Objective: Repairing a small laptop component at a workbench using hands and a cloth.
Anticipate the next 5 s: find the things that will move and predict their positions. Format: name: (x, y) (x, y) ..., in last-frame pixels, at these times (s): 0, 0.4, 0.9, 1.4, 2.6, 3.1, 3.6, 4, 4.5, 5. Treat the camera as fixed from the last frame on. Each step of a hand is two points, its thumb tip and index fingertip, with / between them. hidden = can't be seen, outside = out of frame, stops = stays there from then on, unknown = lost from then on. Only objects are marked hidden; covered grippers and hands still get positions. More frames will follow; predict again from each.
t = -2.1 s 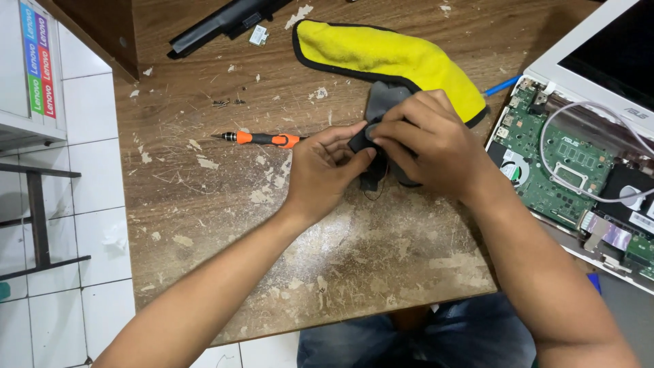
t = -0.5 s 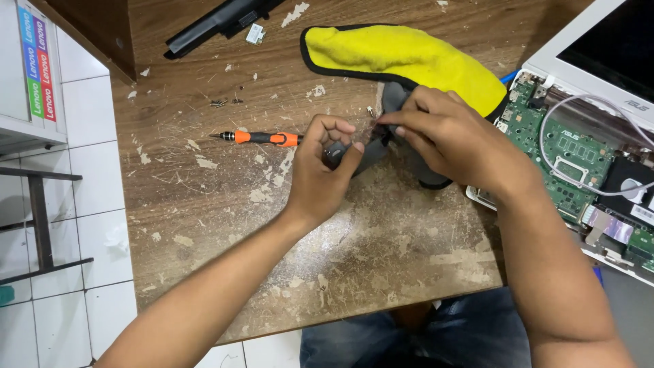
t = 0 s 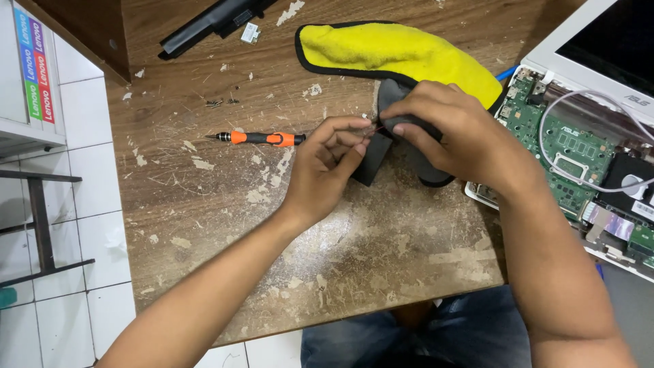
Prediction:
yellow and gray microfiber cloth: (419, 58) (406, 73) (406, 71) (407, 70) (417, 61) (412, 62) (415, 62) (415, 64) (413, 69) (414, 70)
small black laptop speaker assembly: (368, 156) (364, 153) (364, 163) (365, 156) (372, 132) (373, 140) (377, 142) (379, 145) (369, 141) (373, 141)
left hand: (366, 148)/(370, 127) (359, 142)/(359, 117) (360, 138)/(358, 160) (364, 144)/(373, 141) (362, 146)/(372, 119) (365, 147)/(373, 125) (375, 161)/(377, 127) (375, 165)/(378, 132) (370, 159)/(366, 127) (364, 148)/(368, 131)
right hand: (396, 130)/(385, 114) (379, 164)/(381, 152) (376, 153)/(378, 144) (381, 141)/(383, 132) (448, 57)/(453, 58) (382, 121)/(388, 112) (396, 119)/(391, 110) (394, 121)/(390, 114) (388, 155)/(381, 150) (387, 134)/(388, 128)

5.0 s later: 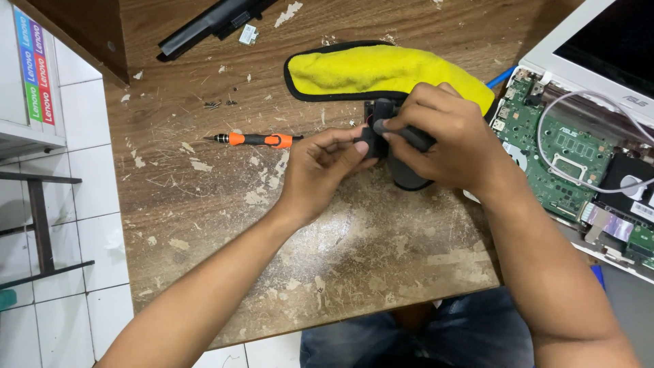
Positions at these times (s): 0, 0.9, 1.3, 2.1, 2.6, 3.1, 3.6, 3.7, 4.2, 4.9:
left hand: (362, 150)/(366, 133) (363, 147)/(367, 138) (359, 145)/(365, 134) (364, 148)/(367, 138) (365, 151)/(370, 139) (367, 152)/(372, 140) (367, 158)/(361, 124) (366, 156)/(361, 125) (367, 156)/(367, 129) (370, 168)/(369, 118)
right hand: (384, 135)/(385, 130) (379, 153)/(378, 149) (377, 151)/(378, 149) (383, 135)/(381, 128) (383, 139)/(381, 130) (414, 92)/(415, 84) (398, 127)/(400, 119) (388, 153)/(384, 148) (392, 141)/(390, 134) (374, 152)/(373, 146)

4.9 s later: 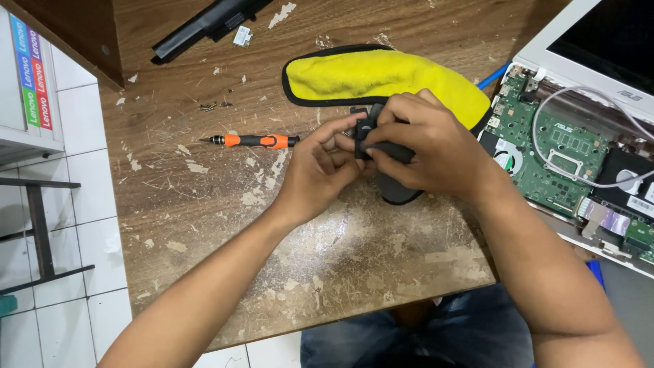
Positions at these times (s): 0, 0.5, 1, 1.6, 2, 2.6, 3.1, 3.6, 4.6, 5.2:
small black laptop speaker assembly: (363, 140) (363, 141) (367, 144) (365, 142) (366, 143) (365, 154) (369, 152) (366, 150) (366, 153) (368, 162)
left hand: (365, 166)/(363, 117) (374, 177)/(365, 128) (377, 177)/(366, 129) (377, 181)/(368, 131) (374, 173)/(366, 125) (363, 154)/(369, 138) (363, 153)/(371, 146) (361, 151)/(370, 143) (363, 153)/(370, 142) (367, 157)/(374, 156)
right hand: (368, 150)/(368, 144) (362, 154)/(370, 150) (377, 156)/(381, 149) (364, 158)/(372, 152) (373, 153)/(380, 146) (387, 128)/(396, 126) (378, 121)/(382, 116) (377, 128)/(381, 123) (376, 141)/(377, 132) (379, 160)/(372, 151)

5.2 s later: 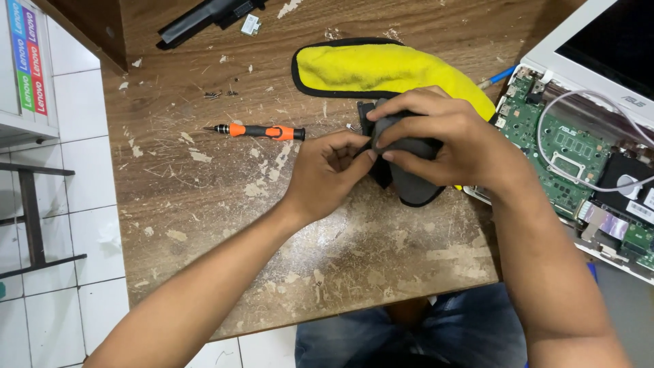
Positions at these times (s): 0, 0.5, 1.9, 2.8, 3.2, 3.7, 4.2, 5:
yellow and gray microfiber cloth: (413, 71) (416, 67) (419, 74) (414, 77) (420, 74) (422, 74) (430, 68) (430, 71)
small black laptop speaker assembly: (375, 156) (369, 141) (370, 141) (370, 141) (368, 136) (368, 136) (367, 135) (358, 129)
left hand: (374, 152)/(381, 151) (372, 155)/(378, 122) (383, 168)/(365, 125) (384, 168)/(369, 119) (380, 161)/(368, 110) (376, 158)/(372, 107) (371, 155)/(367, 100) (359, 138)/(353, 107)
right hand: (387, 155)/(381, 146) (389, 134)/(380, 125) (379, 149)/(375, 145) (378, 147)/(371, 142) (386, 144)/(378, 137) (386, 148)/(376, 146) (391, 130)/(383, 121) (385, 150)/(376, 140)

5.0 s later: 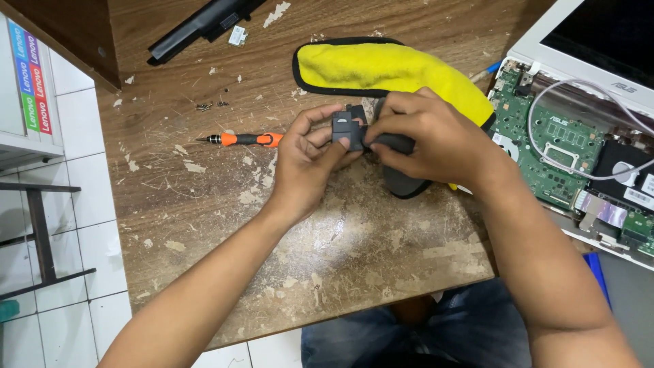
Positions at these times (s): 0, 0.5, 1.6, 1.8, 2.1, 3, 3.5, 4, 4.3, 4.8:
small black laptop speaker assembly: (347, 133) (346, 131) (359, 146) (360, 145) (360, 156) (365, 156) (359, 154) (366, 167) (364, 159) (361, 159)
left hand: (350, 142)/(341, 111) (347, 140)/(338, 109) (350, 142)/(355, 123) (352, 144)/(355, 119) (356, 150)/(362, 129) (361, 148)/(354, 113) (358, 148)/(351, 133) (372, 165)/(365, 150) (362, 155)/(357, 143) (358, 150)/(351, 140)
right hand: (376, 152)/(366, 142) (380, 157)/(368, 149) (380, 129)/(375, 124) (387, 118)/(384, 112) (377, 137)/(373, 132) (382, 138)/(376, 138) (377, 151)/(375, 151) (369, 139)/(366, 137) (375, 130)/(374, 126) (372, 153)/(371, 153)

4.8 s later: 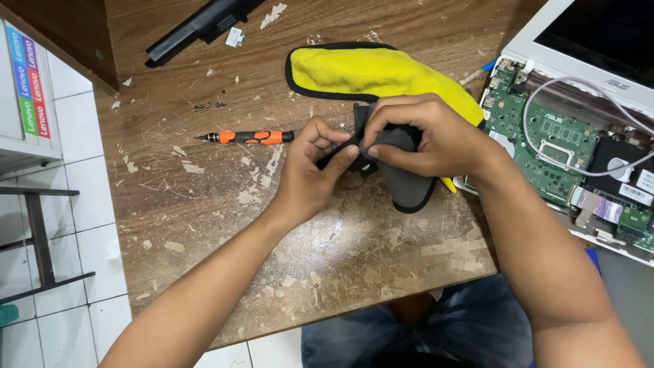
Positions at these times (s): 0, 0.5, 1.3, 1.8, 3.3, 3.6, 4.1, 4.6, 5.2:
left hand: (354, 148)/(347, 138) (354, 149)/(347, 142) (367, 161)/(344, 125) (370, 166)/(350, 153) (362, 164)/(358, 131) (367, 167)/(365, 134) (363, 159)/(359, 130) stops
right hand: (367, 151)/(366, 151) (365, 145)/(362, 145) (372, 149)/(373, 144) (373, 155)/(371, 155) (369, 140)/(367, 135) (373, 136)/(371, 129) (372, 132)/(370, 127) (372, 149)/(371, 144) (374, 123)/(375, 118)

